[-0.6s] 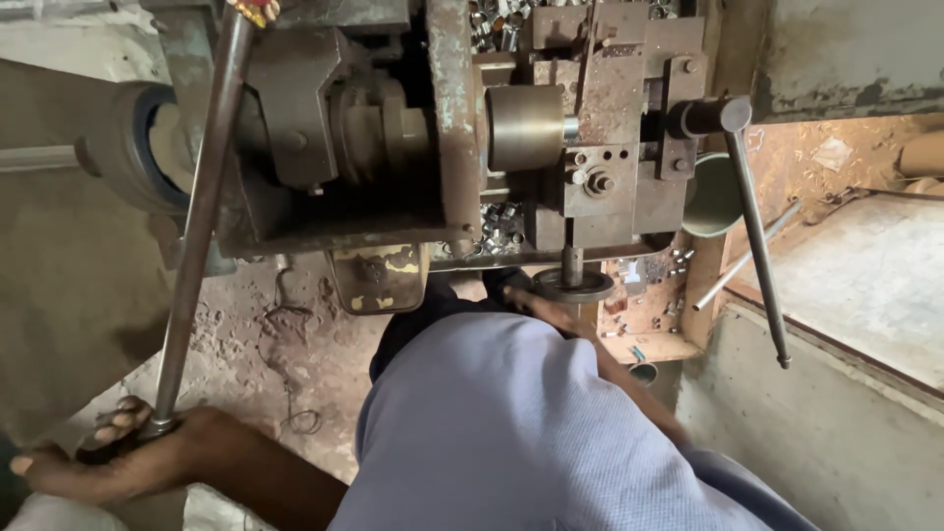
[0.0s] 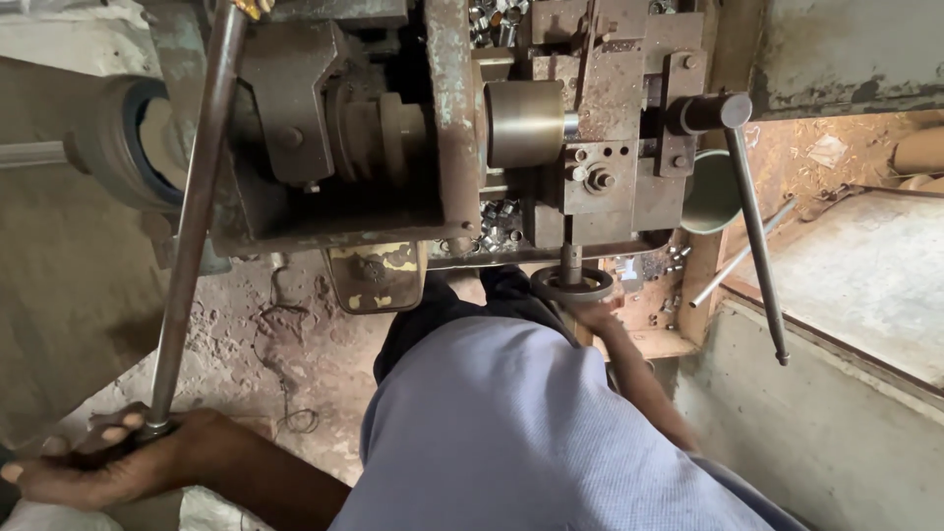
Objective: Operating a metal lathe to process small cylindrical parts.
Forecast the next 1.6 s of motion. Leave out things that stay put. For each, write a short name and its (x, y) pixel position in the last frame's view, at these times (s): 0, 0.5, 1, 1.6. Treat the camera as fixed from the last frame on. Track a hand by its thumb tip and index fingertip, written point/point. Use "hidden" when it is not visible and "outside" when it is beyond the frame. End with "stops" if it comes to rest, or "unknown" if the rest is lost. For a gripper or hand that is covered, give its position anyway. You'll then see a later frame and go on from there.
left hand: (42, 486)/(28, 439) (65, 441)/(5, 454) (109, 414)/(25, 456) (59, 453)/(60, 417)
right hand: (560, 294)/(552, 288) (597, 299)/(591, 303) (584, 286)/(568, 288) (638, 269)/(600, 291)

